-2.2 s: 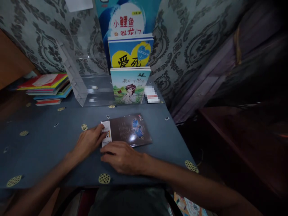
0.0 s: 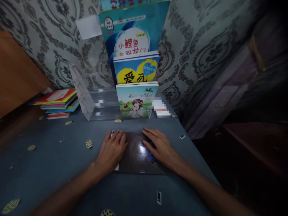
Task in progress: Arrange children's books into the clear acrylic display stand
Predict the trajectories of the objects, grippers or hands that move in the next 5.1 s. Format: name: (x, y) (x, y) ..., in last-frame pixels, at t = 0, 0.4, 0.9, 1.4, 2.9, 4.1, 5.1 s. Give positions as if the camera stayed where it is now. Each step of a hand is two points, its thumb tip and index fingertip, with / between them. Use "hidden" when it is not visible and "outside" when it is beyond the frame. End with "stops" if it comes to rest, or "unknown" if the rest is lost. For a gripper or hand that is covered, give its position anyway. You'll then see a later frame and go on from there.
dark blue children's book with gold title: (135, 152) (133, 153) (135, 154) (134, 140) (133, 151) stops
left hand: (126, 143)/(126, 136) (144, 184)/(142, 148) (140, 175)/(145, 159) (125, 151)/(131, 149) (120, 140)/(119, 132) (124, 134)/(125, 130) (118, 131)/(122, 125)
right hand: (143, 140)/(139, 132) (143, 139)/(139, 132) (145, 136)/(142, 135) (162, 120)/(148, 132) (151, 131)/(150, 120) (145, 137)/(138, 132) (121, 147)/(118, 138)

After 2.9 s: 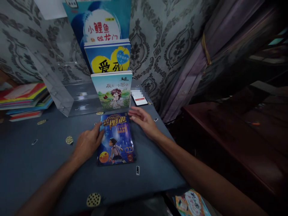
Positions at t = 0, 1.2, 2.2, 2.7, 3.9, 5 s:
left hand: (103, 130)/(102, 124) (107, 124)/(108, 120) (101, 122)/(105, 116) (102, 122)/(105, 116) (125, 148)/(131, 144) (122, 125)/(127, 122)
right hand: (130, 117)/(129, 108) (126, 124)/(120, 120) (104, 136)/(101, 128) (118, 122)/(112, 118) (126, 114)/(118, 113) (132, 126)/(127, 122)

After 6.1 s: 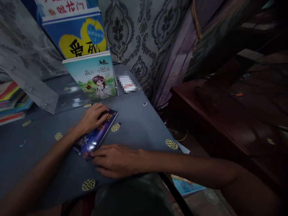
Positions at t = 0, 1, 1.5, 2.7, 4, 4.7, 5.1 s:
dark blue children's book with gold title: (95, 132) (90, 125) (90, 126) (89, 127) (93, 127) stops
left hand: (109, 113)/(110, 113) (115, 117)/(111, 116) (114, 117)/(111, 116) (114, 117)/(111, 118) (97, 143)/(91, 127) (103, 147)/(104, 134) (102, 146)/(105, 134)
right hand: (97, 169)/(94, 166) (118, 104)/(115, 109) (118, 105)/(115, 110) (118, 107)/(114, 109) (110, 108)/(104, 108) (109, 111)/(103, 109) (112, 131)/(105, 132)

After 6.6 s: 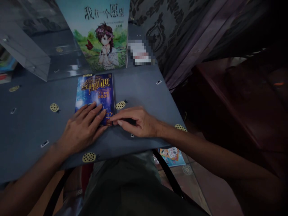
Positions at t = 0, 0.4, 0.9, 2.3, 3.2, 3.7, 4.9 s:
dark blue children's book with gold title: (95, 100) (94, 100) (92, 104) (96, 106) (96, 105) (94, 104) (95, 102)
left hand: (104, 124)/(109, 111) (104, 122)/(107, 112) (91, 97)/(93, 88) (88, 89)/(90, 83) (86, 90)/(87, 82) (76, 83)/(77, 77) (79, 82)/(82, 80)
right hand: (118, 121)/(109, 123) (117, 128)/(111, 129) (107, 131)/(111, 129) (106, 128)/(105, 94) (110, 121)/(105, 100) (110, 122)/(105, 100) (107, 100)/(107, 96)

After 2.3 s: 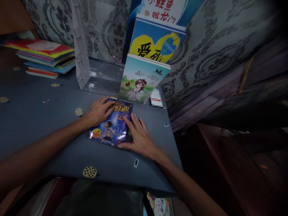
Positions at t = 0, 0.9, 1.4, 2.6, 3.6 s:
dark blue children's book with gold title: (112, 123) (112, 122) (112, 121) (117, 121) (132, 105)
left hand: (113, 108)/(114, 103) (110, 108)/(113, 102) (107, 100)/(108, 96) (112, 101)/(113, 101) (130, 88)/(129, 84)
right hand: (116, 147)/(123, 116) (120, 142)/(122, 121) (119, 143)/(122, 121) (132, 126)/(128, 121) (148, 105)/(141, 105)

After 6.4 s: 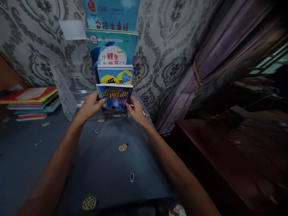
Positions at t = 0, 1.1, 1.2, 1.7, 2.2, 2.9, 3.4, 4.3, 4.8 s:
dark blue children's book with gold title: (115, 101) (117, 104) (117, 104) (117, 104) (117, 104) (118, 105) (118, 105) (119, 104) (122, 103)
left hand: (106, 100)/(104, 97) (105, 103)/(102, 102) (105, 102)/(102, 102) (103, 101)/(102, 102) (103, 101)/(103, 102) (104, 101)/(103, 99) (104, 102)/(104, 100) (102, 109)/(99, 97) (101, 117)/(102, 108)
right hand: (124, 103)/(124, 100) (128, 104)/(129, 100) (128, 104)/(128, 100) (128, 105)/(128, 104) (128, 105)/(128, 104) (127, 102)/(128, 94) (127, 103)/(127, 96) (127, 103)/(129, 95) (132, 117)/(134, 111)

